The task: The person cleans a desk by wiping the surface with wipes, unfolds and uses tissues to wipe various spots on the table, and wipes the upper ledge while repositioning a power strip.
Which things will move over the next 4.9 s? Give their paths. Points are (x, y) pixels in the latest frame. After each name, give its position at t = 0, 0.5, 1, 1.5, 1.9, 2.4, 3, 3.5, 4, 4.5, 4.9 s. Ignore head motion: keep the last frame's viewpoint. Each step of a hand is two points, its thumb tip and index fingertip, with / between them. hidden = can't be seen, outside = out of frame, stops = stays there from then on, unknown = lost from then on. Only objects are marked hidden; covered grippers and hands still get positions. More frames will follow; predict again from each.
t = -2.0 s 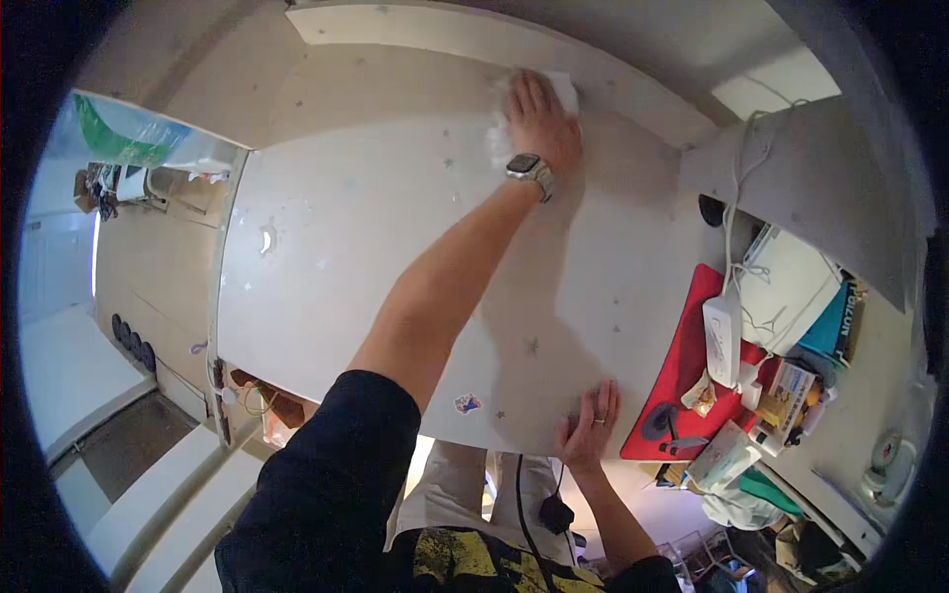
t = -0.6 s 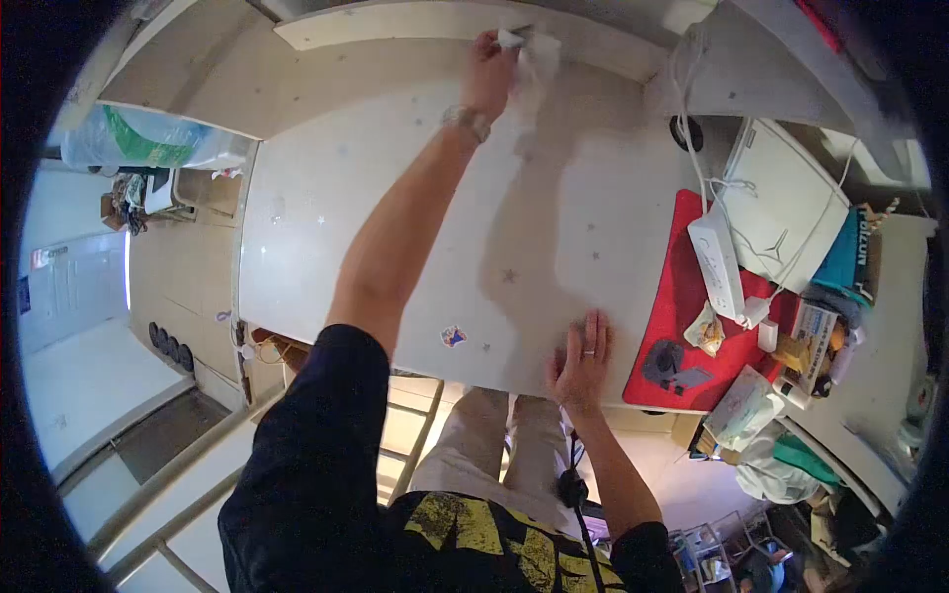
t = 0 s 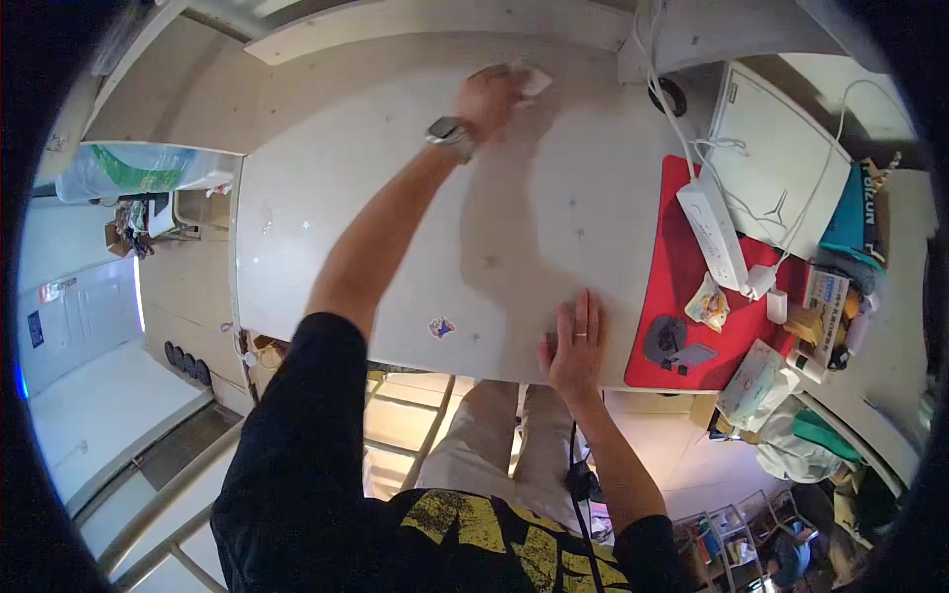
white wet wipe: (531, 80) (566, 58) (603, 107) (615, 69) (591, 227) (622, 185) (599, 287) (401, 96) (398, 92) (369, 112) (345, 131)
left hand: (518, 95)/(531, 81) (557, 57)/(558, 56) (594, 106)/(602, 97) (604, 76)/(615, 71) (580, 219)/(596, 211) (604, 198)/(615, 185) (583, 302)/(599, 290) (413, 99)/(406, 104) (415, 105)/(410, 106) (420, 139)/(421, 130) (343, 125)/(348, 121)
right hand: (549, 336)/(565, 305) (549, 339)/(568, 305) (548, 339)/(568, 304) (550, 337)/(568, 302) (551, 338)/(570, 305) (550, 339)/(567, 311) (588, 321)/(601, 311) (587, 318)/(598, 304) stops

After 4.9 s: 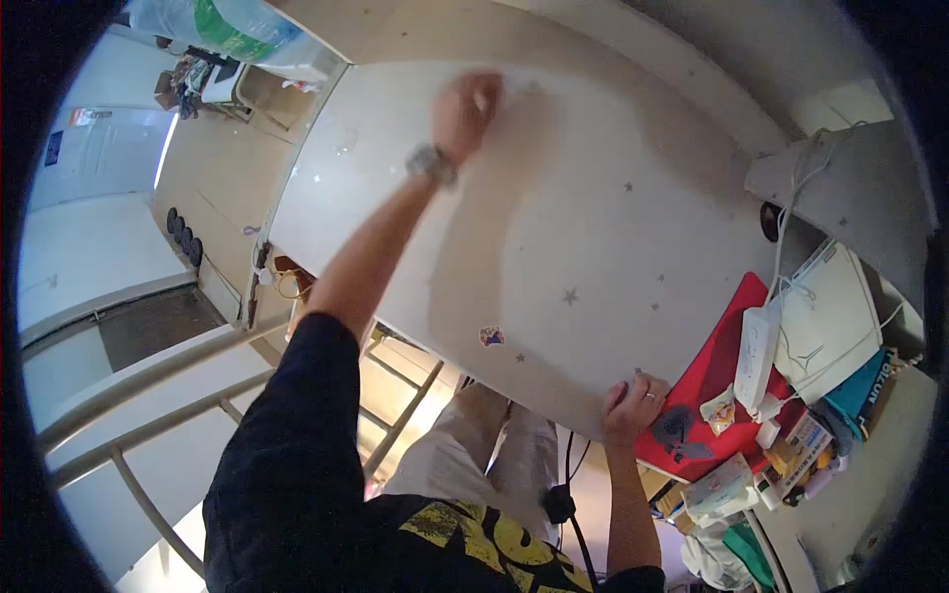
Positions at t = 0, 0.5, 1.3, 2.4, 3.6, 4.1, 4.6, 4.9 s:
white wet wipe: (489, 98) (530, 95) (526, 162) (308, 227) (451, 335) (408, 270) (385, 221) (571, 398)
left hand: (491, 91)/(497, 90) (537, 111)/(538, 107) (524, 194)/(520, 187) (310, 238)/(312, 234) (431, 349)/(435, 332) (407, 289)/(406, 277) (393, 231)/(389, 228) (551, 422)/(566, 403)

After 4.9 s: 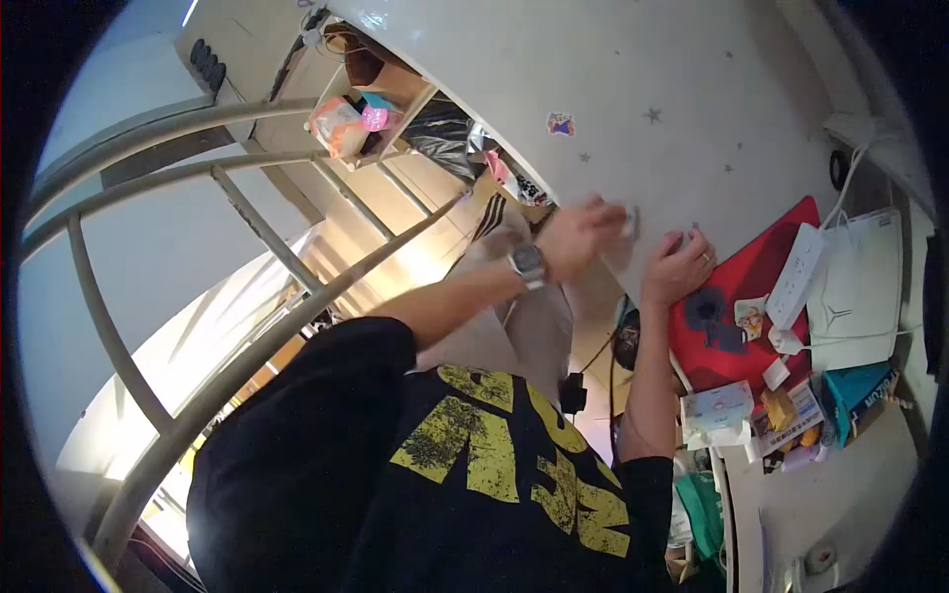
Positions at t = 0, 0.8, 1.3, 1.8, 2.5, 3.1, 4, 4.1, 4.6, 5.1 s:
white wet wipe: (629, 222) outside outside outside (639, 9) outside (654, 454) (661, 434) hidden hidden
white paper tissues: hidden hidden hidden hidden hidden hidden (720, 432) (720, 432) (724, 431) (719, 484)
left hand: (599, 244)/(623, 227) (562, 16)/(557, 10) outside outside (622, 36)/(626, 23) outside (648, 454)/(649, 450) (651, 432)/(647, 428) (624, 396)/(628, 395) (753, 443)/(744, 449)
right hand: (681, 231)/(694, 232) (700, 245)/(707, 245) (698, 235)/(706, 240) (694, 231)/(709, 236) (695, 235)/(710, 241) (693, 232)/(708, 238) (556, 473)/(552, 471) (542, 485)/(536, 480) (722, 428)/(718, 431) (716, 496)/(719, 484)

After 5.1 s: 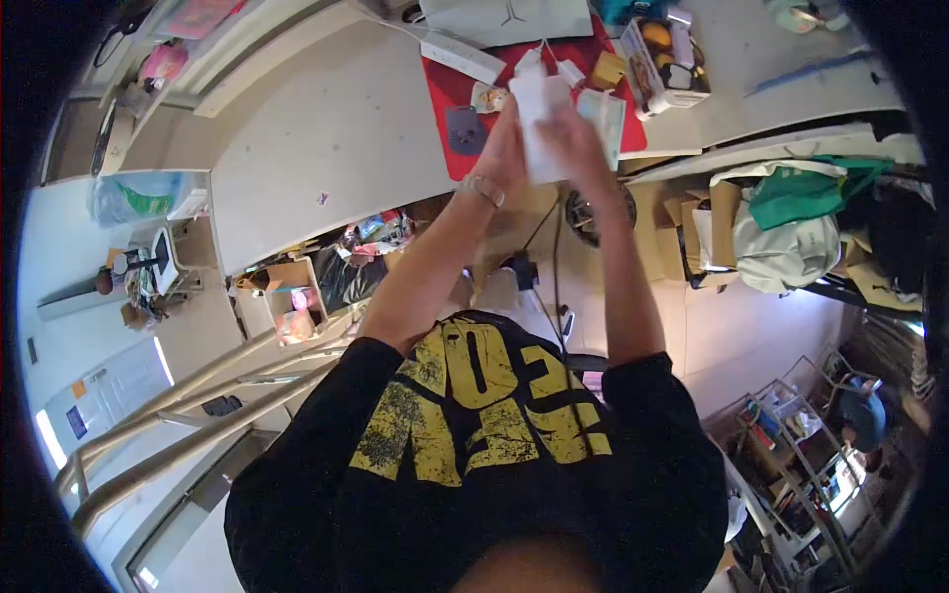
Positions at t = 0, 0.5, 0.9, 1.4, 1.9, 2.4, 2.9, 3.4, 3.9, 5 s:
white paper tissues: (543, 126) (484, 163) (465, 133) (344, 180) (353, 167) (350, 153) (363, 108) (363, 98) (366, 67) (361, 38)
left hand: (506, 95)/(550, 103) (438, 130)/(485, 122) (416, 117)/(473, 107) (364, 175)/(377, 157) (375, 147)/(344, 137) (376, 148)/(359, 129) (386, 103)/(372, 85) (391, 95)/(375, 77) (390, 62)/(374, 47) (374, 34)/(368, 27)
right hand: (535, 126)/(541, 125) (592, 111)/(613, 102) (484, 119)/(490, 103) (334, 215)/(338, 200) (415, 156)/(423, 165) (413, 163)/(417, 162) (426, 164)/(430, 164) (430, 161)/(435, 162) (433, 162)/(437, 163) (419, 160)/(432, 162)

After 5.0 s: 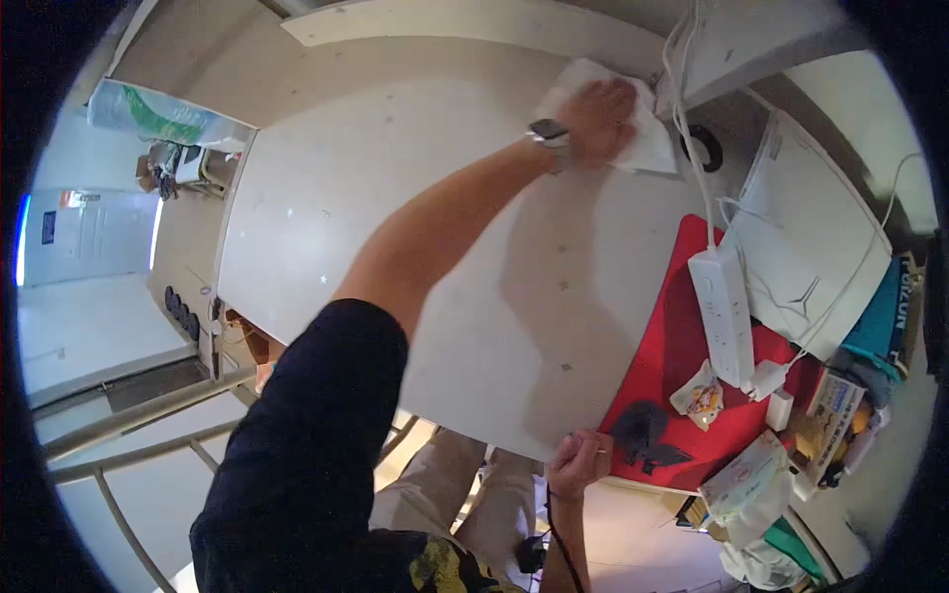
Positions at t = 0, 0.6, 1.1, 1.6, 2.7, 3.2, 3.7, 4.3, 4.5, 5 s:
white paper tissues: (611, 116) (560, 102) (605, 106) (586, 95) hidden (480, 53) (382, 49) (297, 91) (311, 63) (296, 44)
left hand: (632, 127)/(628, 103) (585, 119)/(574, 78) (657, 140)/(651, 107) (599, 88)/(594, 76) (505, 87)/(510, 54) (503, 79)/(495, 47) (407, 63)/(387, 45) (313, 98)/(305, 79) (328, 80)/(321, 62) (302, 48)/(305, 44)
right hand: (567, 436)/(578, 436) (560, 431)/(578, 432) (560, 429)/(580, 429) (559, 430)/(581, 428) (558, 423)/(574, 430) (557, 425)/(578, 426) (556, 424)/(579, 429) (561, 422)/(589, 424) (589, 424)/(597, 421) (563, 423)/(586, 425)

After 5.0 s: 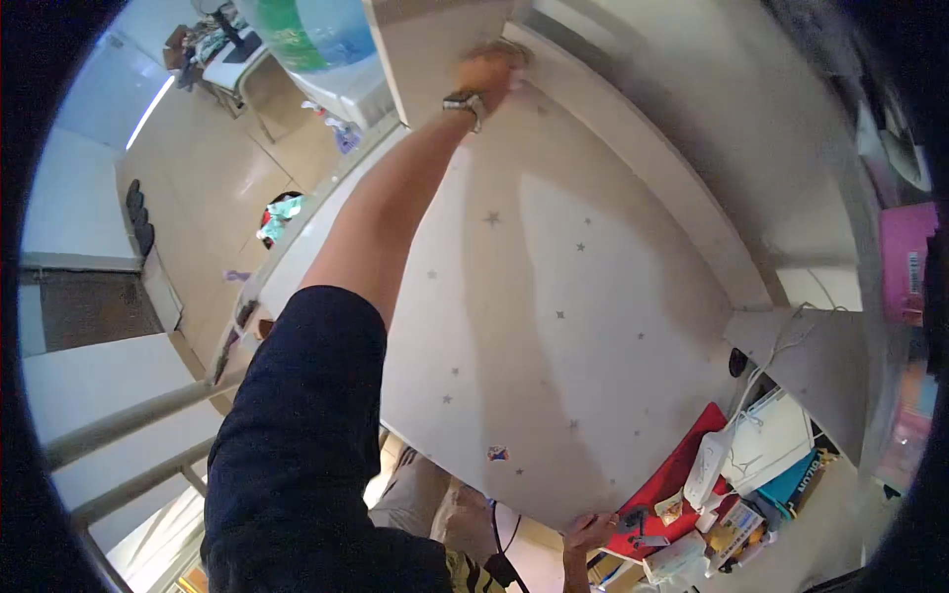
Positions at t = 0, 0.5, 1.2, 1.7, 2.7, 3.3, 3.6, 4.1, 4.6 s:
white paper tissues: (504, 56) (472, 112) (469, 109) (369, 212) (312, 329) (319, 324) (438, 413) (541, 483) (566, 504)
left hand: (509, 68)/(511, 64) (462, 131)/(465, 118) (463, 108)/(471, 104) (359, 210)/(368, 208) (304, 330)/(304, 318) (313, 336)/(321, 327) (429, 428)/(437, 421) (526, 502)/(537, 494) (545, 516)/(558, 510)

